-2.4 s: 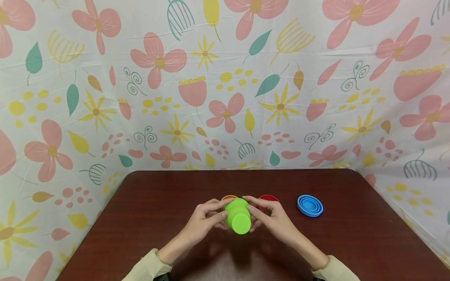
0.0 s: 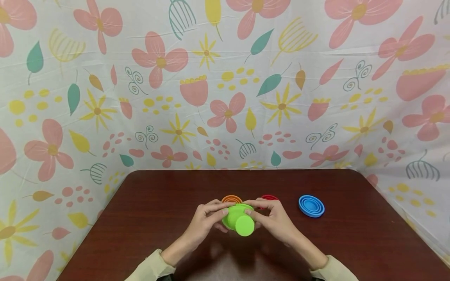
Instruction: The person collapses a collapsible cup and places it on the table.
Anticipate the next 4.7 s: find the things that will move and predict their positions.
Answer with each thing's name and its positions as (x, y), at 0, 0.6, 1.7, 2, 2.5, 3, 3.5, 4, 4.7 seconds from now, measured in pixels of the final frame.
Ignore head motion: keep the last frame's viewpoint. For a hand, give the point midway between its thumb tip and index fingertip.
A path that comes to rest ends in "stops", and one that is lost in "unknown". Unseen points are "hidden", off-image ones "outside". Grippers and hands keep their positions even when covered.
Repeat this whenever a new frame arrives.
green collapsible cup: (240, 219) (238, 217) (237, 213) stops

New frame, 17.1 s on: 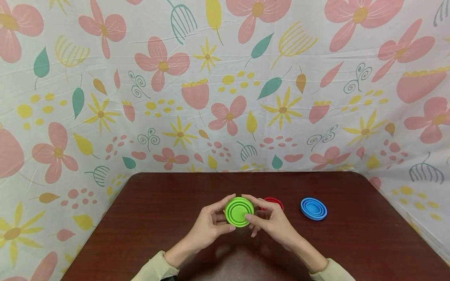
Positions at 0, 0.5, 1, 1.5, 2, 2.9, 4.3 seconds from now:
green collapsible cup: (240, 212) (240, 212) (241, 212) (239, 213) (240, 214) (228, 212) (202, 206)
left hand: (243, 211) (243, 205) (242, 209) (240, 210) (243, 213) (231, 211) (198, 207)
right hand: (251, 206) (252, 208) (252, 207) (250, 209) (248, 213) (235, 211) (209, 205)

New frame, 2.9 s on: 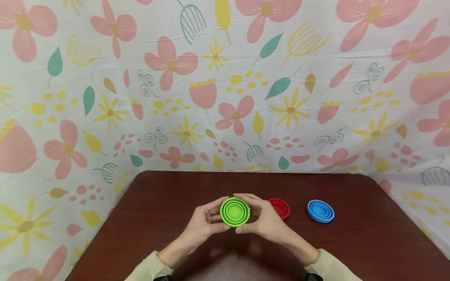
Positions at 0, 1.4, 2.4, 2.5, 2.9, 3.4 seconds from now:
green collapsible cup: (235, 212) (208, 205) (201, 207) stops
left hand: (237, 211) (204, 207) (198, 205) stops
right hand: (241, 211) (215, 205) (208, 206) (207, 207) (208, 208) (211, 206)

